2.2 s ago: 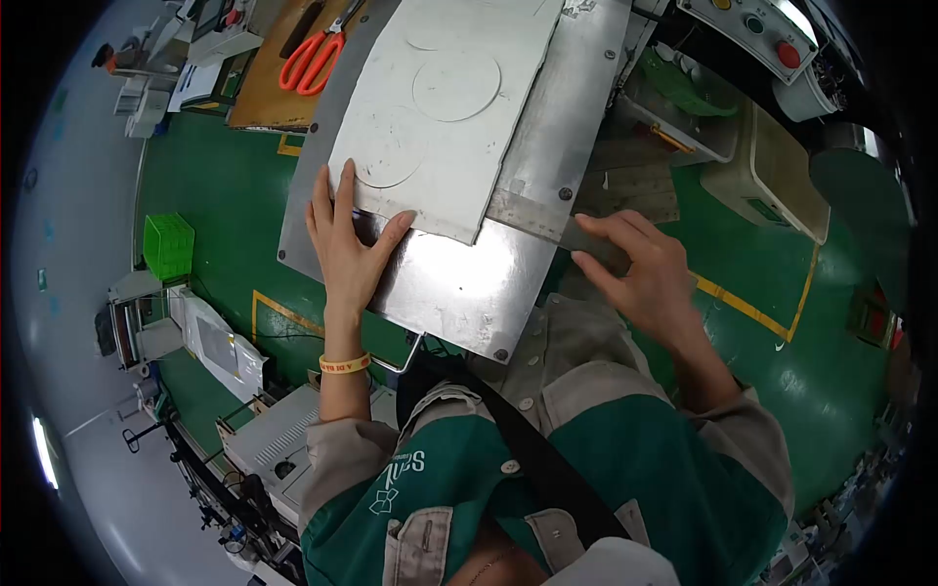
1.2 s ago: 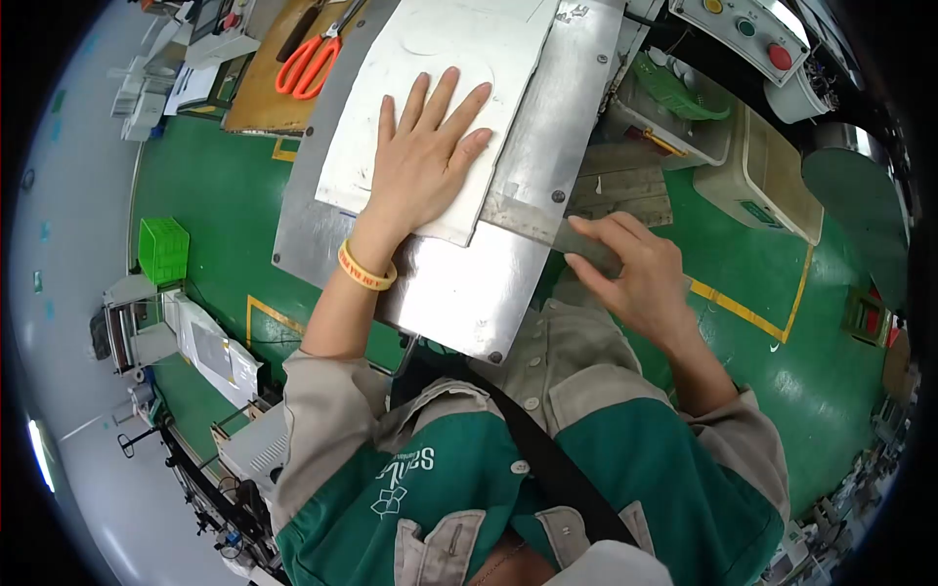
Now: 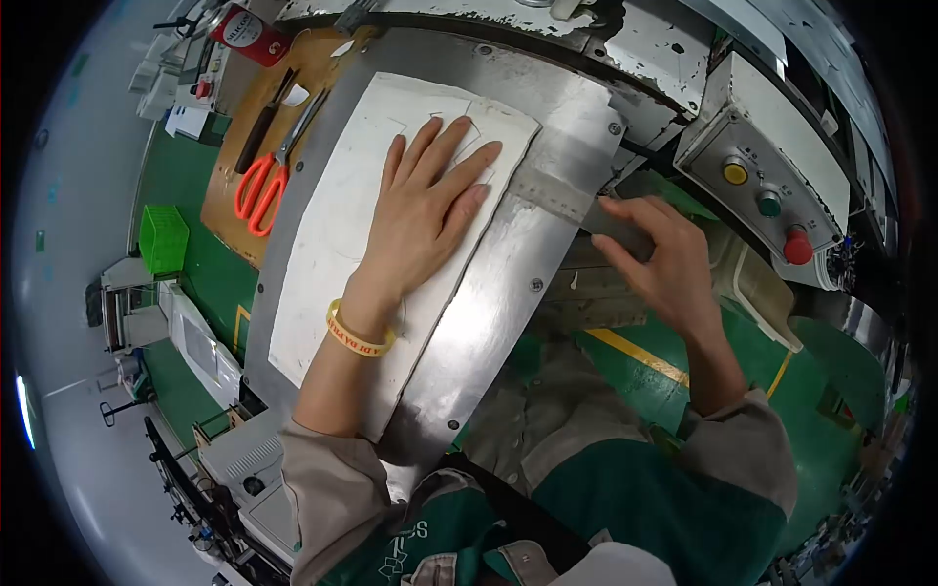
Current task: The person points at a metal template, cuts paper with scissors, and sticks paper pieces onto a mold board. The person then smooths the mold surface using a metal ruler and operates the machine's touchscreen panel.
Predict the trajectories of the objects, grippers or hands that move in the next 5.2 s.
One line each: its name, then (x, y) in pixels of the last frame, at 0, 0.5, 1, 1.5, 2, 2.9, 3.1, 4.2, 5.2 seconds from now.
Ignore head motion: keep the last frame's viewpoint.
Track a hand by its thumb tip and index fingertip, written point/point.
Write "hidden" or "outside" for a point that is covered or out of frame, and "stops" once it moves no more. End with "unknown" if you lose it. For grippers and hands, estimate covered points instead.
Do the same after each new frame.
metal ruler: (580, 208) (587, 211) (588, 201) (586, 201) (588, 202) (678, 228) (875, 277) hidden hidden
left hand: (481, 187)/(493, 146) (479, 189)/(493, 147) (481, 189)/(497, 147) (482, 189)/(496, 147) (480, 132)/(487, 85) (491, 155)/(495, 107) (459, 130)/(433, 61) (268, 493)/(252, 473) (158, 222)/(156, 211)
right hand: (605, 240)/(610, 205) (617, 244)/(623, 209) (613, 232)/(619, 201) (610, 235)/(618, 203) (611, 235)/(618, 203) (700, 274)/(714, 227) (874, 323)/(891, 292) (251, 156)/(258, 74) (253, 255)/(259, 202)

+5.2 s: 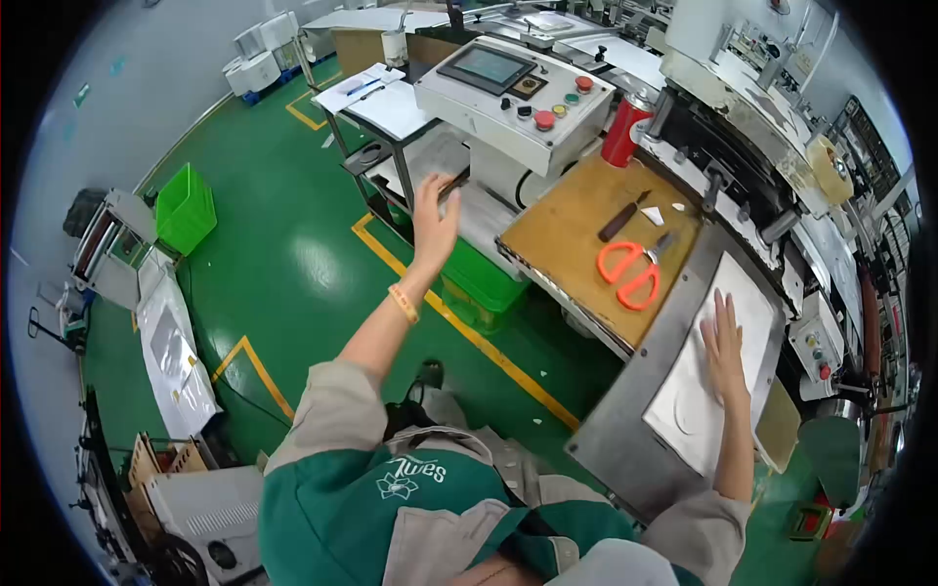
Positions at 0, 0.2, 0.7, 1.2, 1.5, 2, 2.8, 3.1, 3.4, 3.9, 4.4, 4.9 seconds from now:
left hand: (456, 193)/(450, 178) (462, 102)/(460, 90) (463, 68)/(464, 57) (481, 66)/(486, 56) (470, 67)/(474, 55) (468, 73)/(472, 63) (483, 73)/(494, 64) (482, 71)/(491, 62) (482, 71)/(491, 62) (481, 70)/(489, 59) (476, 65)/(484, 52) (441, 249)/(439, 235)
right hand: (705, 324)/(718, 293) (648, 300)/(669, 271) (611, 252)/(622, 255) (608, 249)/(614, 256) (607, 250)/(611, 257) (606, 250)/(610, 259) (602, 251)/(605, 253) (598, 261)/(605, 259) (593, 251)/(603, 258) (591, 247)/(603, 256) (591, 250)/(603, 253) (523, 341)/(539, 335)

